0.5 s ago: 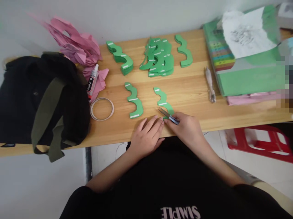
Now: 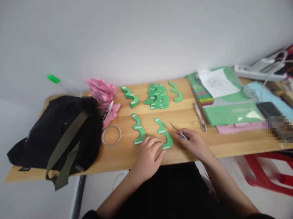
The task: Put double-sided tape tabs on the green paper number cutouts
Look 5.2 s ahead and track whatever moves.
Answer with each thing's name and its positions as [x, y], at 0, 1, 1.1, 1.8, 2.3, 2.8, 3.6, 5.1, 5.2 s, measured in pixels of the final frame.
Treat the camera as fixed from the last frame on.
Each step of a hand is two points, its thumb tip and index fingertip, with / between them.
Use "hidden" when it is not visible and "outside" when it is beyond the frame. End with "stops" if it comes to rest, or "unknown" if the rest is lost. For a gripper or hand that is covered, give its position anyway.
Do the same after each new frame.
blue-handled thread snips: [180, 132] [166, 121] [171, 122] [180, 125] [186, 126] [180, 138] [175, 120] [175, 132] [175, 129]
roll of double-sided tape: [111, 136] [154, 136] [160, 137] [171, 141] [163, 143] [167, 147] [138, 133] [112, 141] [112, 141]
small white tape piece: hidden hidden hidden hidden hidden [168, 133] [166, 118] [166, 138] [167, 136]
left hand: [162, 149]/[163, 144] [154, 139]/[148, 134] [161, 140]/[156, 129] [172, 153]/[179, 142] [170, 144]/[161, 128] [173, 149]/[167, 130] [143, 142]/[133, 120] [166, 140]/[165, 144] [165, 139]/[165, 141]
right hand: [175, 133]/[177, 138] [158, 128]/[155, 120] [162, 128]/[161, 124] [171, 134]/[166, 127] [189, 124]/[181, 133] [181, 139]/[193, 148] [172, 120]/[178, 129] [165, 138]/[167, 133] [171, 132]/[169, 127]

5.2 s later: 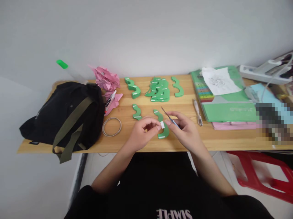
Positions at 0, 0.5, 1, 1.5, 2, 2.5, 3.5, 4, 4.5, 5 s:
blue-handled thread snips: [171, 119] [166, 124] [165, 122] [165, 126] [167, 136] [169, 140] [175, 145] [174, 146] [169, 149] [175, 147]
small white tape piece: [163, 125] [161, 117] [161, 118] [161, 122] [159, 132] [162, 138] [167, 142] [167, 142] [164, 147] [165, 139]
left hand: [161, 126]/[160, 129] [161, 119]/[161, 119] [161, 119]/[162, 121] [162, 124]/[159, 126] [157, 127]/[156, 118] [159, 135]/[162, 124] [166, 142]/[166, 129] [165, 140]/[169, 133] [159, 144]/[169, 133] [163, 139]/[161, 121]
right hand: [166, 121]/[165, 117] [170, 123]/[165, 133] [168, 121]/[166, 133] [167, 123]/[166, 136] [166, 137]/[169, 142] [166, 143]/[171, 143] [178, 150]/[178, 148] [178, 149]/[178, 148] [180, 147]/[178, 153] [179, 148]/[178, 150]

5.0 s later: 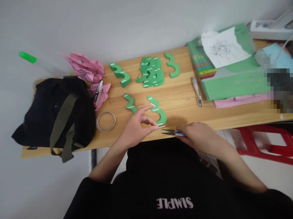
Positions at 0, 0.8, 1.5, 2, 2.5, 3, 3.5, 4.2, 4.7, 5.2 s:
blue-handled thread snips: [174, 133] [190, 105] [170, 111] [175, 106] [190, 102] [170, 96] [186, 87] [190, 112] stops
folded green paper figure-eight cutout: [157, 110] [157, 109] [157, 110] [158, 109] [158, 110] [158, 111] [158, 110] [147, 108] stops
small white tape piece: [162, 127] hidden hidden hidden hidden [163, 101] [171, 107] [182, 116] stops
left hand: [159, 128]/[156, 108] [163, 124]/[156, 104] [146, 116]/[147, 97] [151, 116]/[154, 93] [150, 116]/[157, 95] [159, 116]/[161, 95] [159, 115]/[161, 94] [182, 141]/[177, 132] [184, 140]/[177, 128] [188, 142]/[180, 129]
right hand: [178, 133]/[178, 135] [179, 108]/[180, 109] [166, 117]/[173, 103] [166, 111]/[176, 97] [184, 104]/[195, 92] [165, 99]/[168, 104] [176, 91]/[183, 97] [183, 117]/[185, 120] [184, 116]/[183, 119] [186, 116]/[189, 117]

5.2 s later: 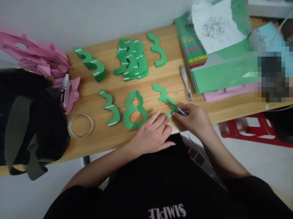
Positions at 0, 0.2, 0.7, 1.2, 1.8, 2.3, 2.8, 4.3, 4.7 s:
blue-handled thread snips: [177, 108] [187, 104] [184, 106] [198, 90] [183, 94] [182, 95] hidden [184, 106] [183, 110]
left hand: [176, 143]/[167, 128] [178, 136]/[171, 126] [165, 120]/[169, 121] [155, 108]/[164, 100] [164, 113]/[166, 104] [163, 112]/[166, 103] [164, 111]/[166, 102] [113, 131]/[111, 123] [145, 135]/[141, 121]
right hand: [175, 113]/[177, 113] [181, 109]/[183, 111] [173, 113]/[171, 114] [182, 95]/[184, 102] [172, 99]/[170, 100] [172, 100]/[170, 99] unknown

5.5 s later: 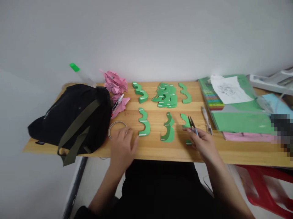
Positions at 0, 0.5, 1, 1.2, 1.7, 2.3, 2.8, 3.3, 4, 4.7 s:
blue-handled thread snips: [193, 127] [172, 134] [181, 144] [177, 146] [182, 155] [174, 154] [177, 134] [175, 128] [181, 134] [181, 131]
roll of double-sided tape: [118, 130] [145, 141] [167, 162] [167, 170] [158, 168] [158, 167] [123, 132] [118, 133] stops
small white tape piece: hidden hidden hidden hidden hidden [162, 150] [163, 143] [163, 137] [171, 143] [168, 136]
left hand: [137, 138]/[137, 131] [139, 151]/[139, 147] [169, 177]/[175, 160] [169, 189]/[174, 170] [165, 173]/[163, 147] [166, 172]/[164, 147] [127, 136]/[127, 118] [157, 144]/[162, 132] [169, 140]/[168, 144] [168, 138]/[166, 138]
right hand: [186, 128]/[183, 130] [164, 138]/[159, 128] [169, 150]/[166, 145] [168, 153]/[165, 146] [184, 162]/[182, 161] [172, 156]/[192, 167] [180, 137]/[180, 143] [168, 134]/[167, 135] [169, 143]/[174, 145] [174, 136]/[173, 136]

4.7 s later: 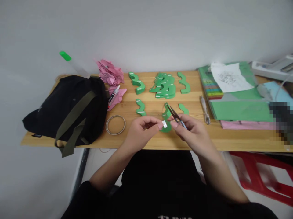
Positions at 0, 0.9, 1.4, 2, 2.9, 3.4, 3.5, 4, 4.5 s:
blue-handled thread snips: [177, 119] [169, 118] [169, 120] [170, 137] [177, 145] [175, 148] [175, 149] [185, 130] [194, 116]
small white tape piece: [164, 124] [165, 113] [165, 117] [164, 131] [168, 142] [166, 145] [166, 144] [169, 134] hidden
left hand: [164, 126]/[163, 127] [165, 114]/[165, 116] [165, 118]/[164, 120] [151, 140]/[149, 141] [164, 140]/[176, 131] [162, 143]/[175, 128] [162, 142]/[173, 129] [167, 136]/[168, 118] [158, 123]/[153, 105]
right hand: [170, 123]/[169, 125] [172, 119]/[169, 131] [171, 121]/[172, 135] [170, 141]/[176, 149] [173, 149]/[180, 151] [170, 152]/[181, 153] [170, 152]/[182, 153] [175, 133]/[175, 132] [186, 116]/[188, 121]

